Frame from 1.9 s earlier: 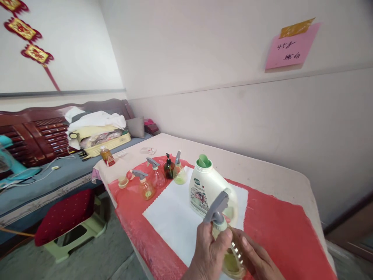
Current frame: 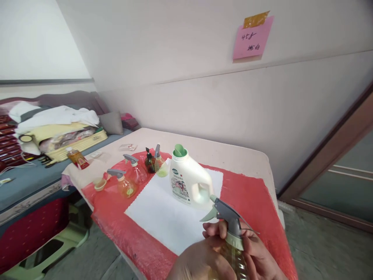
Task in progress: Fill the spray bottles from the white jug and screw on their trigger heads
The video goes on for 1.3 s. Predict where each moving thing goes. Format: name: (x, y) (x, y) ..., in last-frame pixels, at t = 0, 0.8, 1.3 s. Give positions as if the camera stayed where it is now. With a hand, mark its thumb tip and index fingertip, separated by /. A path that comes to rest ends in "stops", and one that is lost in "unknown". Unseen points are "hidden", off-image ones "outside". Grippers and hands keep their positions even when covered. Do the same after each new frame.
yellow ribbed spray bottle: (231, 263) (208, 241) (194, 221)
grey trigger spray head: (226, 216) (186, 193) (172, 192)
right hand: (246, 236)/(218, 232) (214, 245)/(200, 202) (193, 235)/(198, 204)

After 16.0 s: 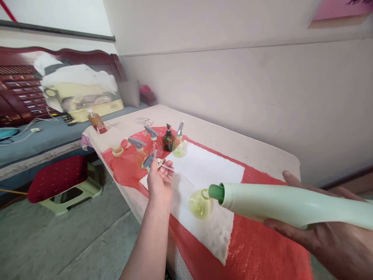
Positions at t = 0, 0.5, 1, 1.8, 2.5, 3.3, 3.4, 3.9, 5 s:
white detergent jug: hidden (249, 161) (219, 154) stops
yellow ribbed spray bottle: (200, 204) (200, 204) (200, 204) (218, 209) (233, 212) (228, 213) (227, 210) (227, 205) (234, 216)
grey trigger spray head: (153, 162) (152, 160) (152, 161) (180, 153) (227, 173) (207, 171) (202, 171) (202, 171) (239, 187)
left hand: (156, 158)/(162, 161) (155, 158)/(163, 160) (157, 157)/(163, 160) (191, 159)/(193, 160) (228, 180)/(231, 183) (210, 174)/(211, 176) (206, 174)/(207, 176) (206, 173)/(207, 175) (243, 196)/(234, 190)

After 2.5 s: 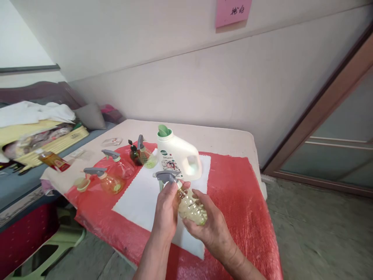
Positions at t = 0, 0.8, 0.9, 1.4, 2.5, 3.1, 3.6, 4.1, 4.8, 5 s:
yellow ribbed spray bottle: (191, 208) (186, 211) (183, 209) (181, 205) (192, 212) (223, 159) (219, 157) stops
grey trigger spray head: (166, 178) (148, 182) (143, 184) (144, 184) (178, 186) (230, 140) (222, 139) stops
yellow ribbed spray bottle: (148, 158) (148, 158) (148, 158) (148, 158) (148, 158) (148, 158) (148, 158) (148, 158) (157, 181) (178, 191)
grey trigger spray head: (140, 142) (140, 142) (140, 142) (140, 142) (140, 142) (140, 142) (140, 142) (140, 142) (152, 162) (165, 174)
left hand: (175, 182)/(181, 183) (157, 183)/(164, 183) (154, 184)/(161, 184) (154, 183)/(161, 182) (190, 191)/(187, 187) (188, 189)/(186, 187) (180, 188)/(182, 186) (114, 184)/(119, 182) (136, 188)/(128, 171) (160, 202)/(158, 180)
right hand: (188, 218)/(194, 192) (201, 197)/(183, 205) (200, 198)/(183, 200) (195, 211)/(189, 195) (185, 229)/(192, 192) (222, 157)/(226, 155) (219, 161)/(234, 157) (138, 193)/(144, 177) (121, 181)/(129, 168) (155, 204)/(163, 176)

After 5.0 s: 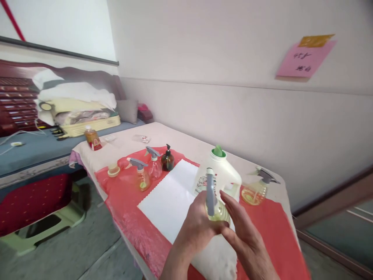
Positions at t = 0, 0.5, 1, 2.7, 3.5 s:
yellow ribbed spray bottle: (218, 214) (227, 245) (218, 237) (206, 231) (200, 226)
grey trigger spray head: (210, 192) (199, 191) (191, 187) (150, 190) (137, 191)
left hand: (227, 224)/(221, 199) (221, 199)/(227, 206) (208, 194)/(211, 205) (158, 183)/(164, 189) (145, 182)/(152, 187)
right hand: (221, 223)/(222, 196) (254, 239)/(226, 224) (232, 259)/(232, 226) (203, 243)/(212, 221) (222, 218)/(221, 207)

